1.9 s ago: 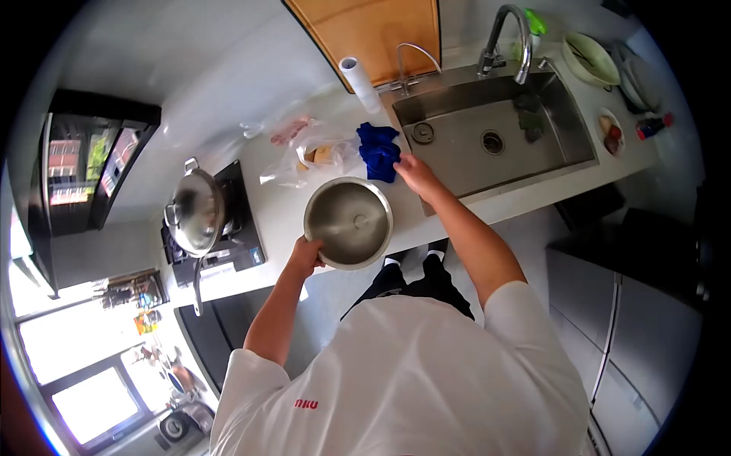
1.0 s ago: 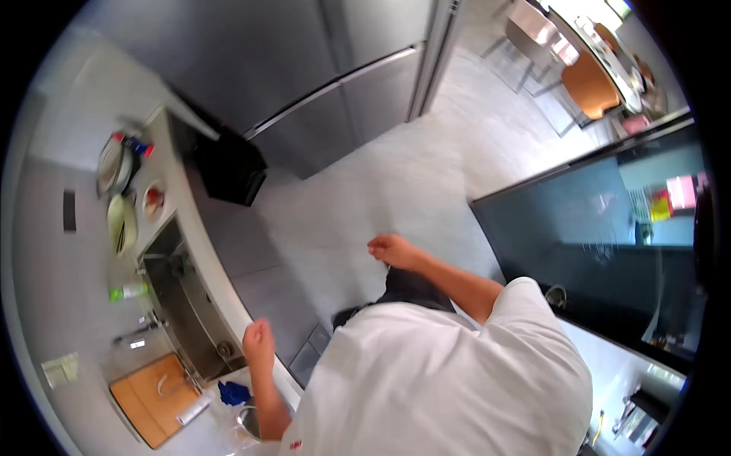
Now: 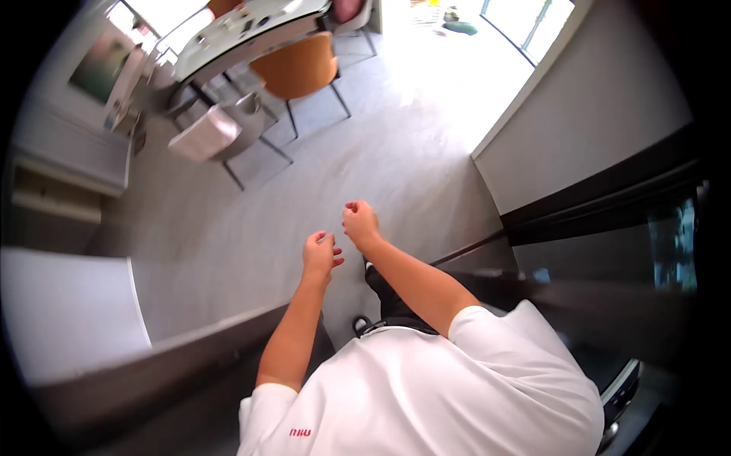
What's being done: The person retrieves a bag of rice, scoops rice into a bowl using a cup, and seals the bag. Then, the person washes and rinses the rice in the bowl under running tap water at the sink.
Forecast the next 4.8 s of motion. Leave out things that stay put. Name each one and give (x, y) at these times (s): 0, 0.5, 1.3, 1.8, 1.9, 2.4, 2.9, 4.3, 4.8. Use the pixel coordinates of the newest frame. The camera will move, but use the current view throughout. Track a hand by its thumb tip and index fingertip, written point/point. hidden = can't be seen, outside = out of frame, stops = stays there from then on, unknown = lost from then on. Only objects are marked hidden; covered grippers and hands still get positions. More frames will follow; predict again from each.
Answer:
printed plastic rice bag: hidden hidden hidden (409, 21) (409, 21) (409, 21) (406, 19) outside (397, 30)
left hand: (332, 235)/(327, 233) (374, 96)/(374, 102) (429, 3)/(428, 8) outside outside outside outside outside (405, 18)/(406, 21)
right hand: (347, 210)/(349, 206) (383, 97)/(382, 99) (437, 11)/(436, 14) outside outside (416, 5)/(419, 6) (412, 13)/(414, 14) outside outside

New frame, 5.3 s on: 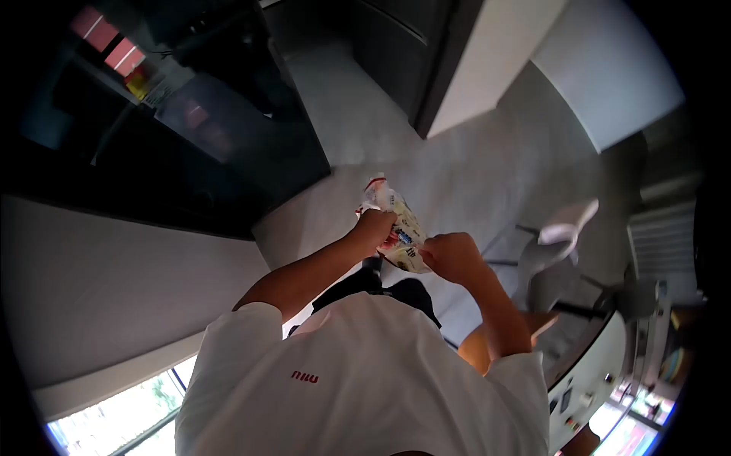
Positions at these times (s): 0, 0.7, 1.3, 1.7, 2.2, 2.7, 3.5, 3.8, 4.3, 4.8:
printed plastic rice bag: (396, 231) (353, 40) (247, 11) (185, 24) (153, 39) (151, 44) (166, 43) (164, 42) (152, 37) (152, 37)
small blue binder clip: (403, 237) (348, 23) outside (182, 13) (147, 33) hidden hidden hidden hidden hidden
left hand: (396, 218)/(396, 229) (342, 25)/(345, 30) outside/(239, 3) (178, 15)/(180, 18) (147, 33)/(148, 36) (146, 36)/(146, 38) (145, 33)/(151, 24) (147, 30)/(151, 25) (144, 30)/(143, 32) (138, 33)/(141, 34)
right hand: (425, 252)/(435, 256) (361, 12)/(368, 15) outside (189, 5)/(194, 5) (149, 29)/(154, 27) (143, 35)/(144, 33) (167, 37)/(169, 38) (166, 33)/(168, 33) (146, 27)/(148, 26) (147, 27)/(149, 29)

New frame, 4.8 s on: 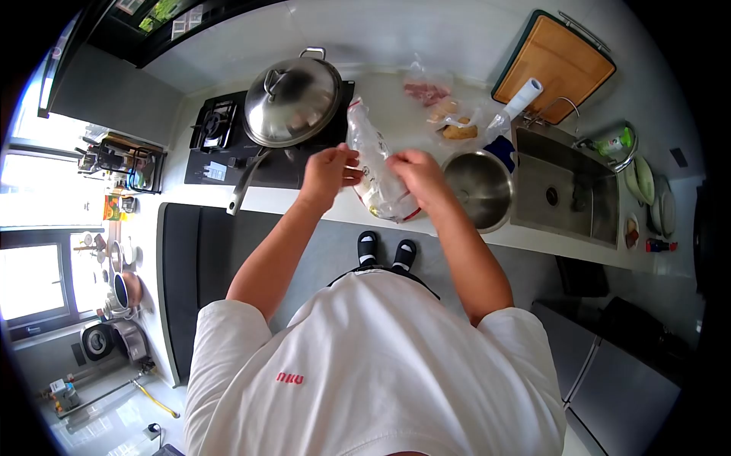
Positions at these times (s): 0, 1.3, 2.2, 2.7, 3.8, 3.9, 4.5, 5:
printed plastic rice bag: (377, 171) (342, 181) (342, 176) (353, 183) (375, 169) (375, 169) (365, 173) (366, 182)
clear plastic measuring cup: hidden hidden hidden (358, 165) (475, 183) (479, 182) (377, 151) (368, 159)
left hand: (346, 144)/(356, 156) (318, 183)/(320, 189) (319, 179)/(320, 186) (325, 176)/(326, 185) (338, 169)/(339, 180) (338, 169)/(339, 180) (333, 171)/(334, 181) (343, 173)/(343, 183)
right hand: (388, 161)/(388, 165) (356, 172)/(352, 167) (362, 175)/(363, 172) (368, 169)/(367, 167) (481, 194)/(485, 171) (482, 196)/(480, 175) (385, 169)/(393, 137) (375, 180)/(377, 176)

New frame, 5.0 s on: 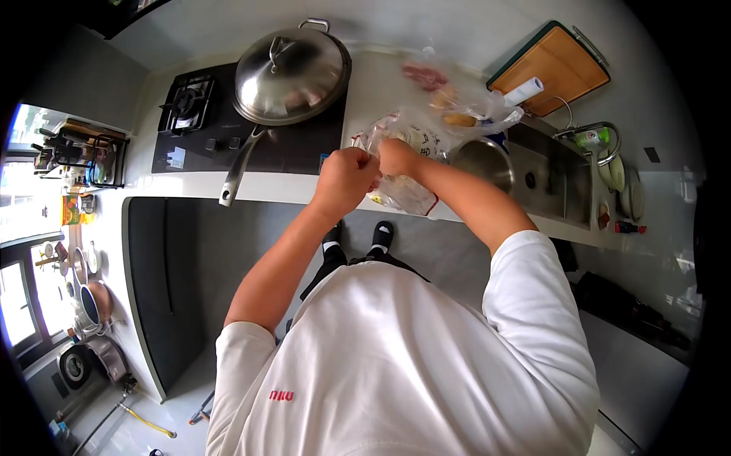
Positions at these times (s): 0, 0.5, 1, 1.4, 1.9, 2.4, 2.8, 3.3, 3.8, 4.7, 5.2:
printed plastic rice bag: (402, 171) (398, 170) (400, 161) (407, 154) (405, 157) (405, 158) (395, 167) (401, 168) (403, 158) stops
clear plastic measuring cup: (394, 146) (376, 151) (415, 135) (476, 162) (494, 166) (432, 130) (405, 147) (380, 163) (471, 144) (397, 169) hidden
left hand: (377, 161)/(374, 171) (364, 157)/(364, 166) (367, 155)/(366, 166) (370, 152)/(369, 162) (370, 157)/(366, 166) (370, 156)/(366, 167) (363, 156)/(360, 166) (366, 157)/(363, 166) (366, 157)/(363, 168) (369, 158)/(364, 168) (371, 140)/(376, 125)
right hand: (384, 165)/(385, 162) (388, 158)/(382, 155) (441, 140)/(420, 133) (488, 167)/(490, 160) (496, 176)/(507, 162) (453, 148)/(460, 120) (384, 158)/(377, 157) (392, 159)/(394, 160) (493, 148)/(484, 131) (453, 173)/(478, 137) (427, 189)/(424, 187)

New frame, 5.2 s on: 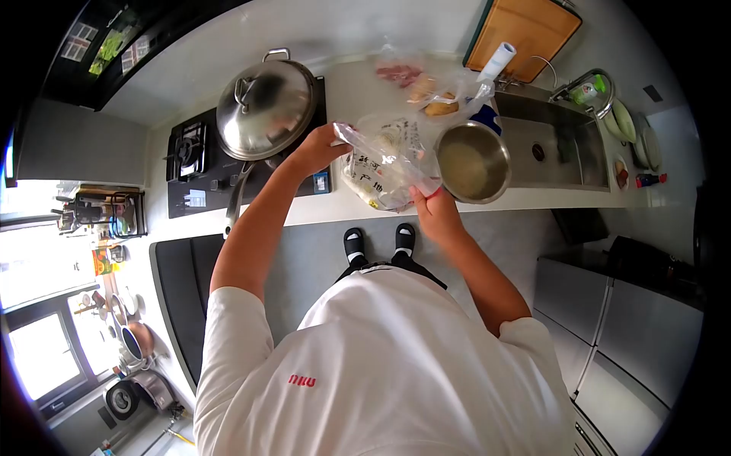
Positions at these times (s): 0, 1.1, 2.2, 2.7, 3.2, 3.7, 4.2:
printed plastic rice bag: (385, 164) (368, 172) (366, 180) (352, 174) (363, 179) (364, 176) (369, 174)
left hand: (353, 150)/(355, 134) (324, 185)/(322, 170) (311, 171)/(316, 155) (304, 178)/(297, 159) (318, 176)/(311, 167) (316, 160)/(312, 148) (318, 161)/(322, 151)
right hand: (412, 189)/(412, 187) (428, 174)/(423, 166) (427, 167)/(418, 165) (417, 174)/(410, 166) (421, 175)/(417, 166) (425, 167)/(424, 159) (428, 168)/(425, 162)

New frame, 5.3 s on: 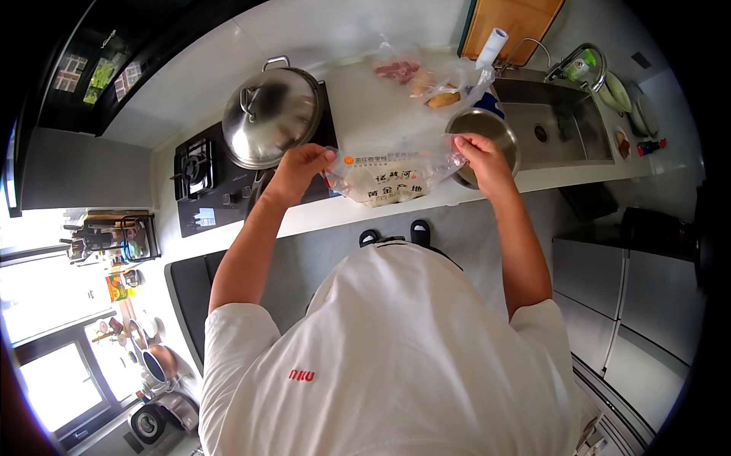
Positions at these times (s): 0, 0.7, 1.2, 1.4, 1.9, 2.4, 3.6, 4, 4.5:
left hand: (333, 157)/(334, 160) (341, 175)/(338, 161) (334, 160)/(339, 163) (338, 180)/(341, 175) (341, 168)/(338, 166) (347, 165)/(348, 167) (382, 179)/(379, 171) (376, 173)/(373, 170) (378, 171)/(370, 169)
right hand: (456, 140)/(449, 138) (456, 162)/(454, 152) (452, 153)/(451, 156) (451, 150)/(449, 155) (449, 152)/(442, 149) (443, 165)/(447, 162) (436, 166)/(438, 165) (402, 182)/(408, 170) (397, 169)/(409, 164)

